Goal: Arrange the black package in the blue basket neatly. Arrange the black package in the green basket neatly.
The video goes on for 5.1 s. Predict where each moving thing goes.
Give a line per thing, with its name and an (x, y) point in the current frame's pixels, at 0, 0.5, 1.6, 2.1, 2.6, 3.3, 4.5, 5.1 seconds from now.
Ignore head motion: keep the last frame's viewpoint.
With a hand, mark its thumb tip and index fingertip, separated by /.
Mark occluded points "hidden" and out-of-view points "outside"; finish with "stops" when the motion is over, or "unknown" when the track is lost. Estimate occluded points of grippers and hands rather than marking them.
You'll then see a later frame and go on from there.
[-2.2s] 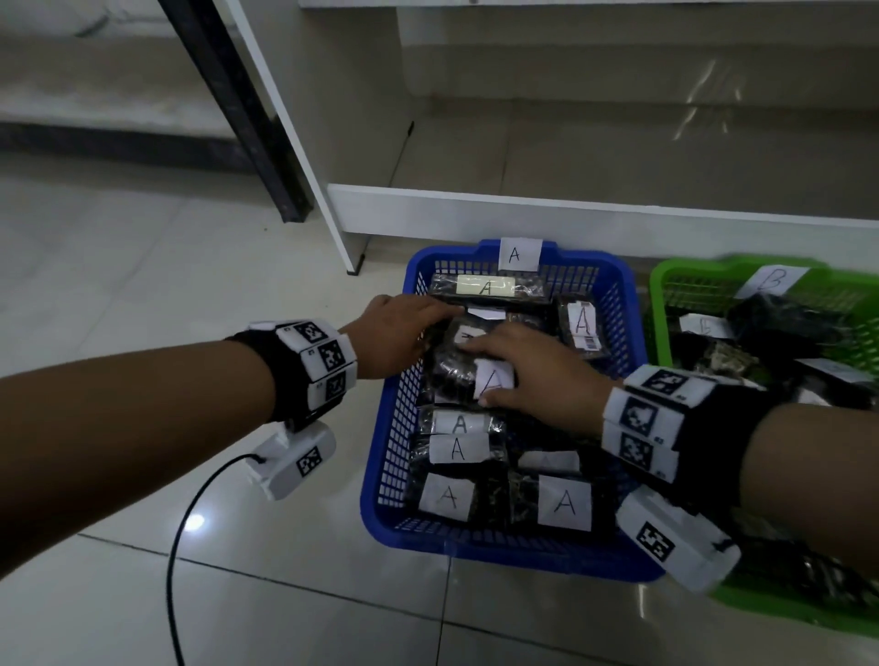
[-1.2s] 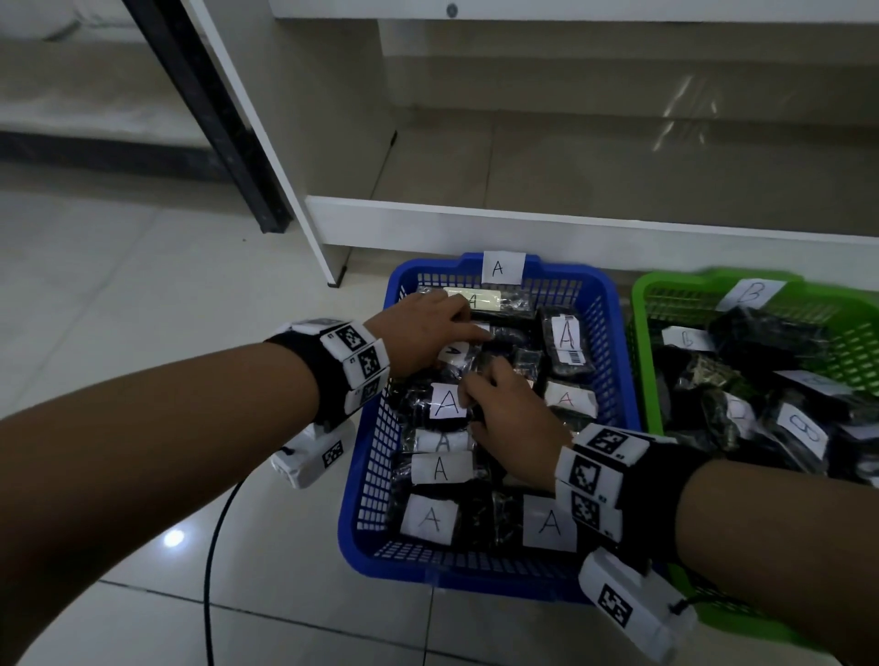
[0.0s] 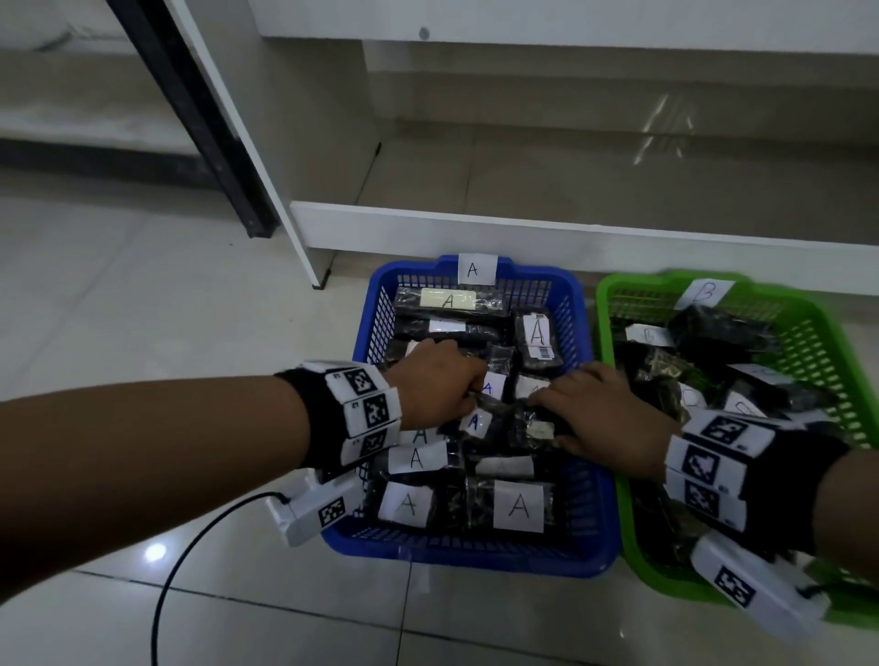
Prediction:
long black package with yellow A label: (450, 299) (450, 299) (450, 299) (465, 299) (464, 303) (465, 315) (453, 334) (462, 335)
left hand: (479, 392)/(477, 385) (479, 399)/(470, 393) (428, 397)/(450, 354) (435, 318)/(449, 293) (421, 314)/(443, 308) (416, 318)/(451, 314) (422, 341)/(455, 316) (429, 349)/(457, 323)
right hand: (548, 437)/(520, 393) (551, 442)/(525, 398) (468, 406)/(468, 385) (468, 426)/(460, 405) (547, 344)/(528, 312) (517, 360)/(510, 310) stops

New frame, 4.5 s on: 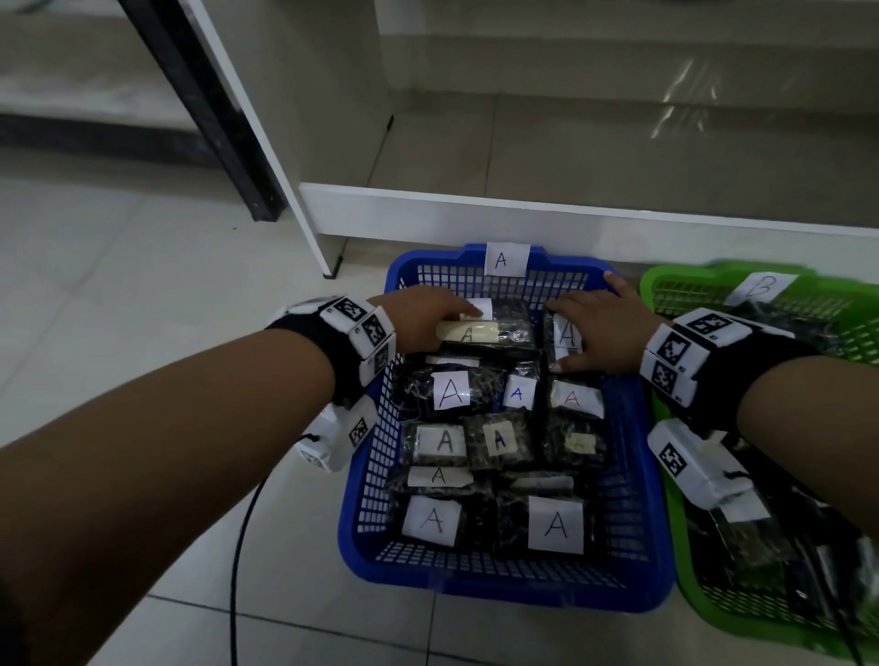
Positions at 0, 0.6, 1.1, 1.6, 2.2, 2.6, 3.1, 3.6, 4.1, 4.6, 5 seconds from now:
long black package with yellow A label: (481, 332) (490, 333) (488, 337) (492, 337) (459, 336) stops
black package with barcode A label: (564, 336) (565, 338) (566, 342) (559, 339) hidden hidden hidden hidden hidden hidden (600, 333)
black package with narrow B label: (790, 327) (790, 327) (790, 327) (790, 327) (790, 327) (790, 327) (779, 347) (795, 348) (807, 329) (865, 299) outside
left hand: (445, 339)/(480, 312) (452, 348)/(482, 319) (452, 353)/(475, 322) (460, 352)/(475, 319) (639, 288)/(638, 271) (713, 321)/(690, 299) (728, 373)/(681, 352) (697, 364)/(694, 335) (779, 333)/(759, 313) (821, 318)/(827, 313) (878, 391)/(832, 359)
right hand: (547, 364)/(545, 299) (545, 364)/(544, 297) (563, 364)/(552, 305) (547, 358)/(551, 314) (754, 276)/(740, 269) (806, 304)/(796, 301) (813, 371)/(794, 332) (816, 372)/(801, 321) (852, 326)/(820, 320) (836, 295)/(875, 269) outside

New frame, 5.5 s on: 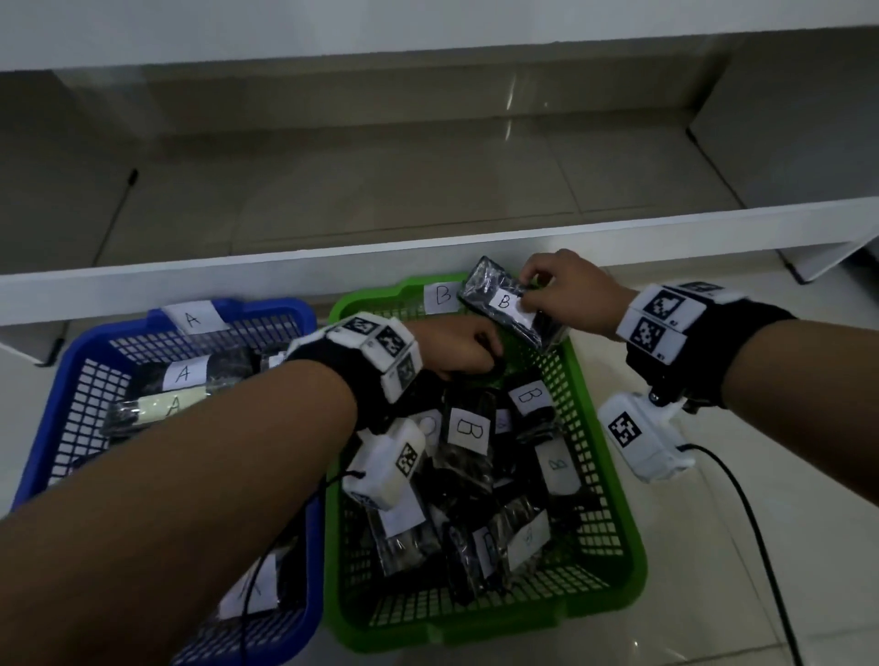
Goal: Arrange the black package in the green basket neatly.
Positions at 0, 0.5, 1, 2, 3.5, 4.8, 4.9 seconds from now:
black package with narrow B label: (511, 305) (488, 348) (477, 340) (475, 327) (474, 338) (480, 319) (483, 312)
black package with wide B label: hidden (415, 345) (392, 337) (421, 342) (410, 342) (402, 334) (402, 334)
small dark package with crumpled label: (396, 385) (396, 385) (396, 385) (396, 385) (396, 385) (404, 383) (409, 367)
left hand: (486, 362)/(502, 356) (386, 340)/(413, 347) (379, 364)/(398, 309) (415, 370)/(420, 310) (406, 368)/(412, 316) (395, 385)/(402, 368) (407, 359)/(410, 340)
right hand: (518, 303)/(519, 294) (502, 329)/(494, 329) (484, 345)/(490, 319) (512, 335)/(489, 297) (497, 351)/(474, 314) (496, 342)/(487, 297) (498, 336)/(493, 293)

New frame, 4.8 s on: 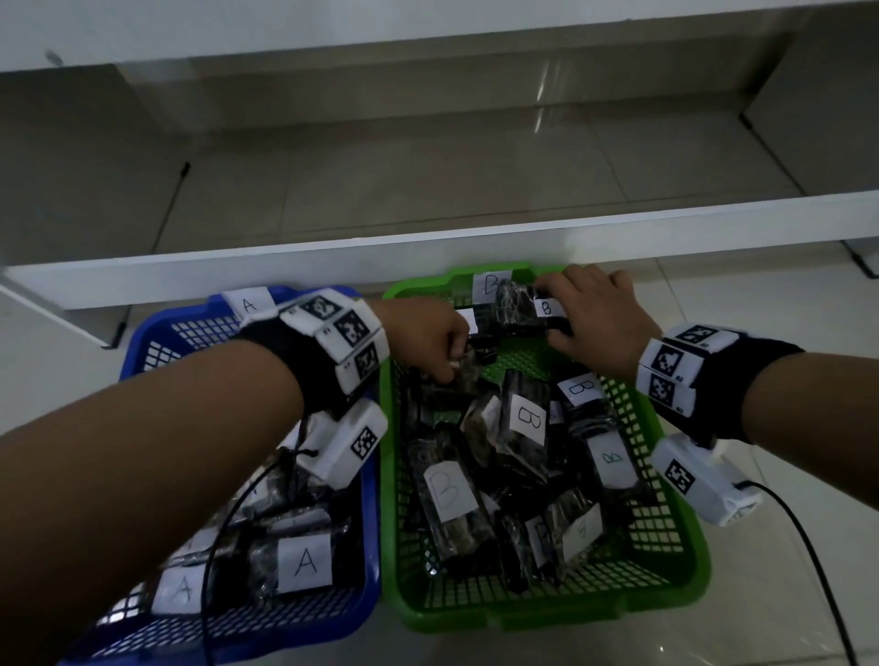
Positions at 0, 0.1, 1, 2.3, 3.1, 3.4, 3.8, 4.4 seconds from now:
black package with narrow B label: (536, 308) (539, 301) (670, 261) (480, 378) (491, 351) (470, 384) (475, 372) (476, 366)
small dark package with crumpled label: (457, 371) (465, 354) (564, 336) hidden hidden (547, 331) stops
left hand: (448, 373)/(456, 356) (462, 347)/(466, 328) (557, 351)/(556, 332) (478, 449)/(495, 421) (499, 425)/(489, 392) (528, 457)/(533, 426) (425, 402)/(441, 368) (409, 418)/(422, 408)
right hand: (549, 332)/(539, 286) (551, 326)/(546, 282) (659, 275)/(680, 249) (518, 360)/(485, 348) (534, 332)/(510, 323) (504, 371)/(485, 349) (520, 368)/(498, 345) (524, 371)/(510, 347)

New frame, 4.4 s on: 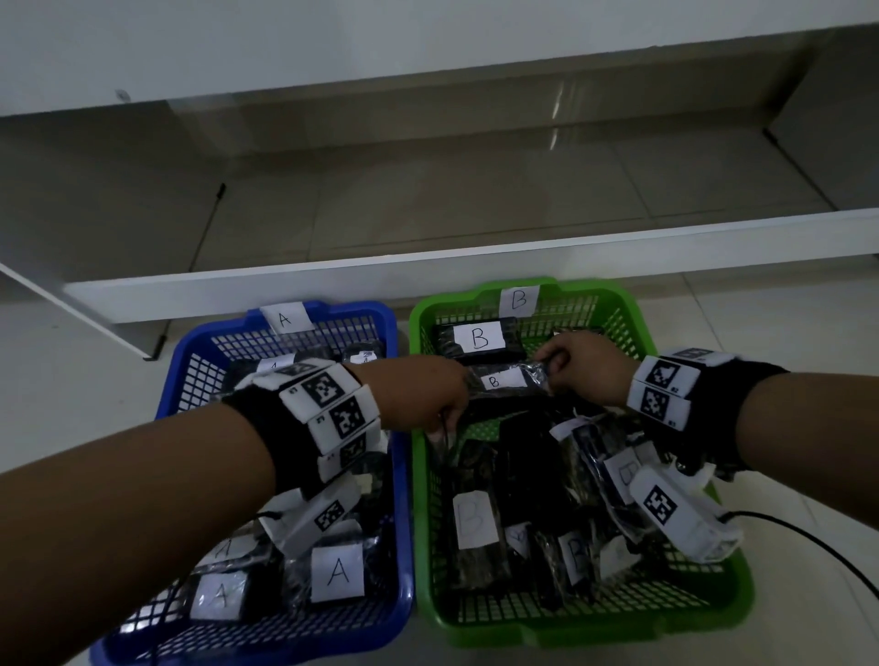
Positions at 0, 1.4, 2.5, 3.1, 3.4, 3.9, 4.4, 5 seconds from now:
black package with narrow B label: (504, 380) (480, 388) (480, 388) hidden hidden hidden hidden hidden
black package with large B label: (625, 471) (627, 477) (505, 350) (493, 387) (489, 388) (485, 389) (489, 390) (495, 391)
small black package with B label: (442, 439) (465, 336) hidden (456, 336) stops
black package with B label: (614, 405) (614, 405) (614, 405) (614, 405) (615, 403) (614, 416) (605, 412) (603, 380)
left hand: (439, 431)/(451, 421) (459, 343)/(460, 320) (488, 343)/(480, 334) (474, 405)/(504, 348) (478, 415)/(494, 352) (474, 407)/(474, 326) (480, 411)/(514, 341) (491, 405)/(520, 357)
right hand: (551, 385)/(536, 362) (607, 445)/(584, 420) (491, 347)/(497, 304) (541, 356)/(532, 341) (585, 396)/(618, 388) (584, 418)/(585, 378) (578, 423)/(610, 397) (596, 387)/(623, 373)

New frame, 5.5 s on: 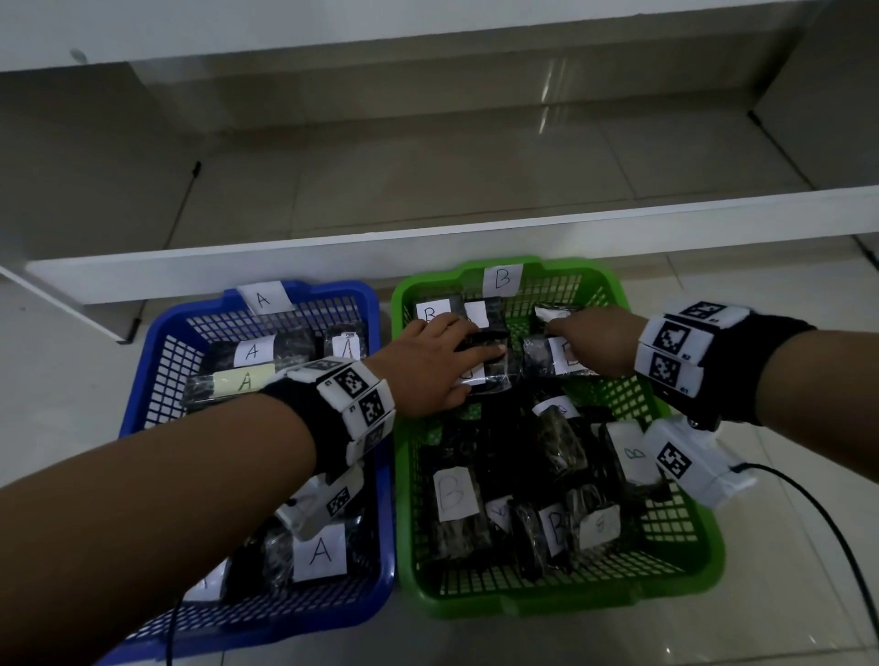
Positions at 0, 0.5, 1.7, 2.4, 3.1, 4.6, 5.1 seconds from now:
black package with B label: (563, 357) (571, 296) (573, 367) (572, 354) (477, 320) (430, 350) (465, 348)
long black package with blue-ink B label: (556, 424) (565, 431) (565, 456) (588, 506) (593, 518) (481, 350) (533, 261)
left hand: (474, 383)/(503, 337) (552, 412)/(573, 387) (560, 473)/(564, 417) (585, 518)/(565, 461) (578, 524)/(580, 467) (489, 298)/(475, 300) (450, 365)/(449, 314)
right hand: (578, 346)/(552, 338) (574, 299)/(566, 272) (577, 348)/(560, 351) (573, 341)/(549, 333) (481, 297)/(470, 292) (510, 261)/(492, 275) (553, 232)/(543, 227)

